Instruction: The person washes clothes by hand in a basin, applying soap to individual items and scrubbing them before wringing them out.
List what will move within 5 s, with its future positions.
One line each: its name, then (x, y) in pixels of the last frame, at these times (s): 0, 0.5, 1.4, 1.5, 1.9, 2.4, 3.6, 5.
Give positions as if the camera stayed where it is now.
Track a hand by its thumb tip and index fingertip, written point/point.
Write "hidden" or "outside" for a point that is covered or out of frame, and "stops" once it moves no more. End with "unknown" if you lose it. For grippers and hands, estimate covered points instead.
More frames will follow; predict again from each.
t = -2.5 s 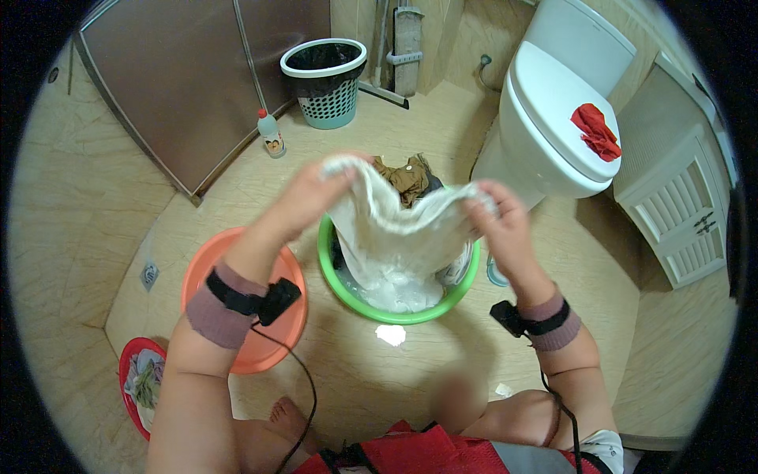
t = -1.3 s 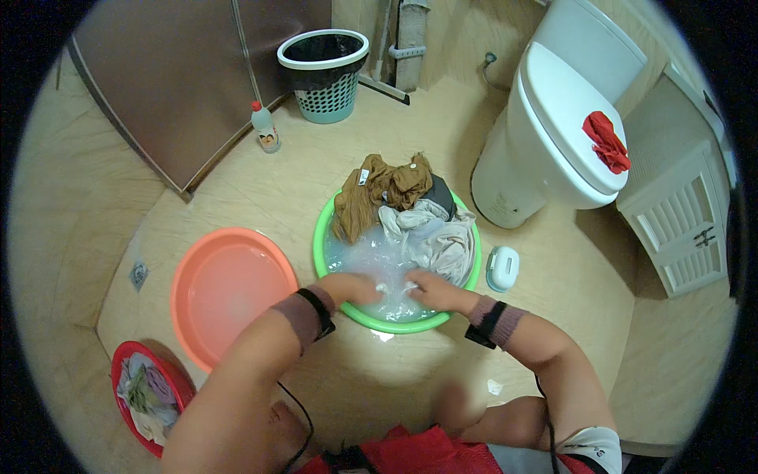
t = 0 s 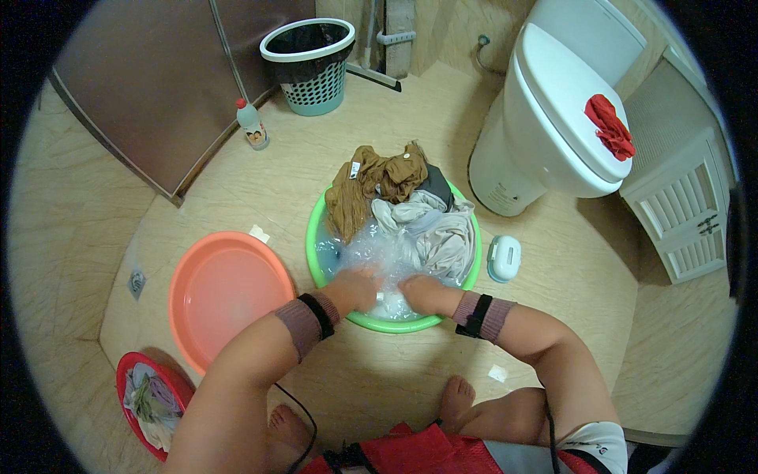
white garment: (388, 296) (392, 285) (422, 202) (421, 178) (378, 246) (385, 260) (390, 276) (369, 274)
left hand: (374, 297)/(379, 281) (369, 264)/(376, 258) (431, 150)/(433, 127) (404, 99)/(411, 84) (336, 246)/(328, 233) (379, 266)/(369, 261) (380, 263)/(390, 253) (344, 251)/(366, 246)
right hand: (411, 296)/(404, 292) (420, 270)/(420, 265) (394, 261)/(388, 212) (400, 238)/(391, 207) (404, 240)/(399, 219) (403, 282)/(399, 254) (377, 253)/(390, 257) (336, 311)/(344, 302)

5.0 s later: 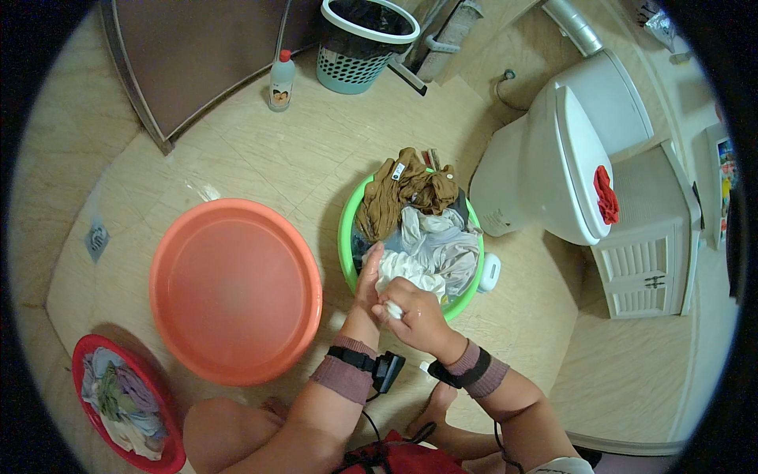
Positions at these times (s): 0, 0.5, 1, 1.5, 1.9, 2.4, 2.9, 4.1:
left hand: (373, 246)/(391, 244) (389, 253)/(400, 252) (386, 251)/(383, 249) (381, 253)/(366, 257) (373, 243)/(387, 240) (386, 255)/(404, 251) (380, 248)/(391, 249) (379, 253)/(397, 249)
right hand: (379, 310)/(386, 302) (404, 244)/(410, 251) (424, 236)/(430, 239) (392, 280)/(395, 279) (385, 299)/(388, 290) (387, 252)/(397, 256) (407, 245)/(417, 246) (370, 271)/(381, 269)

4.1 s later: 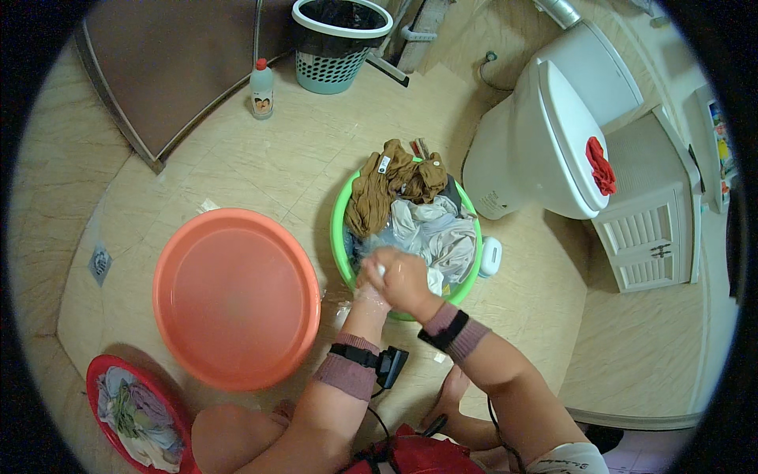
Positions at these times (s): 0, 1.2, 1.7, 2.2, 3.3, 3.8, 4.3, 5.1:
white garment: (391, 275) (395, 267) (397, 269) (398, 273) (394, 279) (403, 264) (398, 246) (390, 264)
left hand: (374, 249)/(392, 243) (369, 240)/(386, 239) (377, 247)/(366, 240) (370, 239)/(377, 237) (374, 246)/(368, 243) (376, 229)/(392, 227) (379, 214)/(397, 201) (392, 262)/(370, 250)
right hand: (364, 267)/(376, 264) (373, 300)/(378, 290) (396, 251)/(400, 239) (389, 252)/(388, 241) (394, 272)/(392, 266) (390, 268)/(395, 261) (401, 257)/(388, 246) (397, 271)/(386, 257)

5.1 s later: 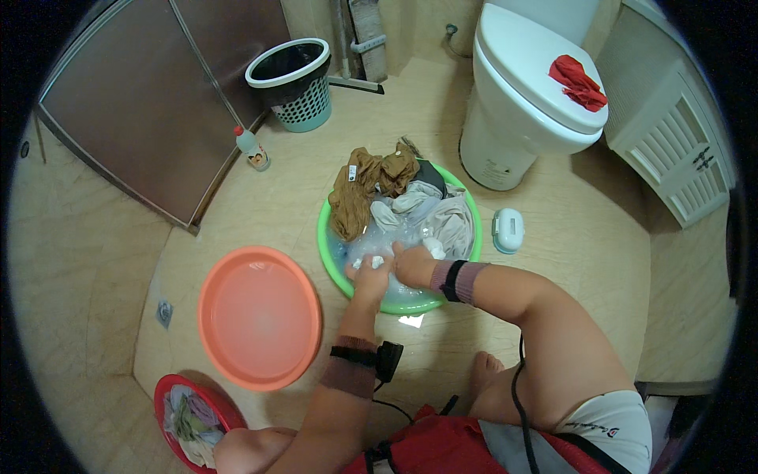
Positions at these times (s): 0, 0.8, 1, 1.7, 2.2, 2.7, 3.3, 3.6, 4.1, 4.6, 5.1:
white garment: (391, 263) (387, 269) (384, 261) (363, 262) (389, 260) (385, 274) (383, 263) (388, 243) (393, 227) (370, 239) (360, 254)
left hand: (387, 261)/(371, 255) (365, 247)/(375, 239) (361, 244)/(352, 237) (335, 244)/(358, 239) (361, 241)/(360, 235) (365, 248)/(367, 250) (364, 238)/(378, 229) (370, 233)/(385, 220) (416, 274)/(410, 259) (382, 260)/(371, 254) (342, 251)/(361, 244)
right hand: (399, 269)/(388, 258) (372, 238)/(378, 226) (388, 247)/(383, 230) (344, 287)/(349, 270) (383, 227)/(388, 215) (388, 269)/(387, 262) (358, 233)/(373, 223) (384, 207)/(381, 244) (384, 231)/(368, 200) (400, 270)/(391, 263) (349, 295)/(346, 285)

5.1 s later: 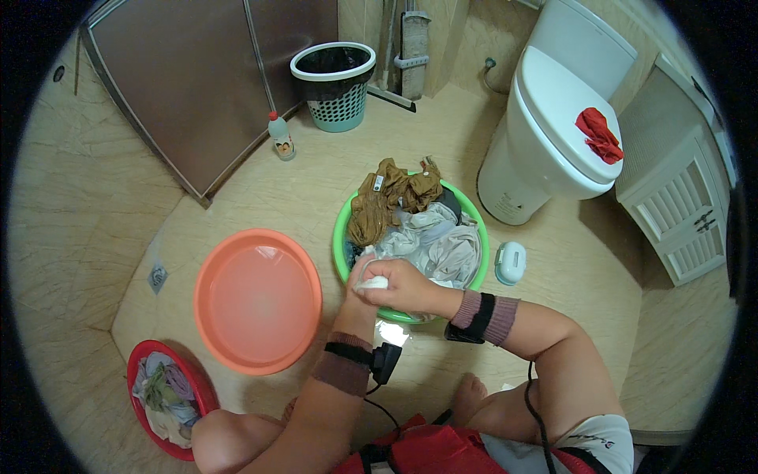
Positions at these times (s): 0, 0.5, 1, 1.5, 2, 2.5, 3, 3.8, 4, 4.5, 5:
white garment: (388, 258) (397, 265) (400, 271) (417, 276) (409, 263) (430, 256) (414, 262) (407, 269) (420, 260) (416, 241) (403, 264)
left hand: (370, 252)/(389, 250) (407, 265)/(393, 264) (371, 243)/(386, 243) (398, 251)/(393, 246) (408, 290)/(400, 276) (420, 248)/(414, 221) (401, 270)/(401, 244) (399, 294)/(398, 287) (405, 269)/(411, 257) (401, 242)/(406, 217) (403, 284)/(401, 269)
right hand: (373, 292)/(370, 283) (415, 279)/(408, 269) (383, 267)/(384, 256) (412, 247)/(420, 229) (418, 290)/(413, 279) (432, 247)/(418, 212) (417, 275)/(417, 257) (425, 297)/(424, 294) (432, 267)/(429, 251) (432, 245)/(427, 218) (420, 298)/(410, 280)

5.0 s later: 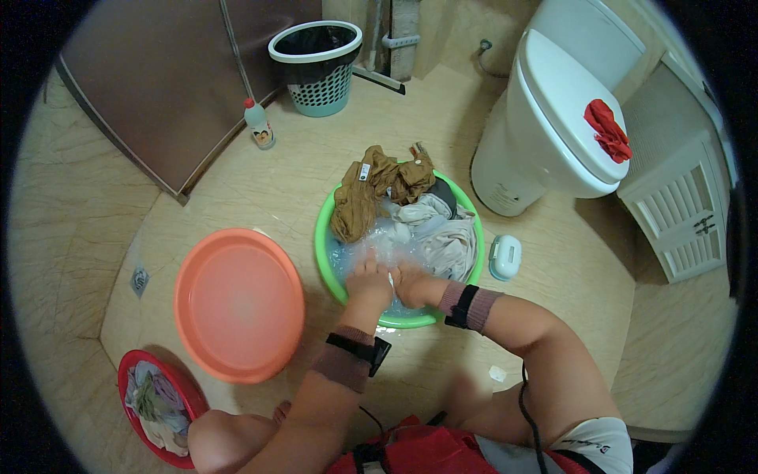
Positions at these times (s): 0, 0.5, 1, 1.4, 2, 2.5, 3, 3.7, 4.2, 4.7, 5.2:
white garment: (386, 258) (389, 257) (422, 224) (382, 248) (392, 259) (409, 229) (408, 213) (411, 240) (414, 249) (399, 258) (394, 251)
left hand: (387, 280)/(384, 263) (383, 279)/(382, 269) (396, 230)/(397, 204) (386, 280)/(387, 250) (387, 292)/(385, 284) (405, 226)/(413, 206) (362, 218)/(383, 215) (378, 224)/(400, 213) (404, 237)/(398, 222) (377, 239)/(371, 226) (367, 216)/(385, 215)
right hand: (405, 294)/(394, 274) (405, 281)/(397, 269) (434, 227)/(430, 197) (410, 286)/(397, 257) (406, 293)/(403, 288) (405, 282)/(408, 232) (434, 205)/(442, 184) (429, 232)/(418, 218) (424, 232)/(418, 227) (411, 249)/(408, 244) (403, 262)/(400, 216)

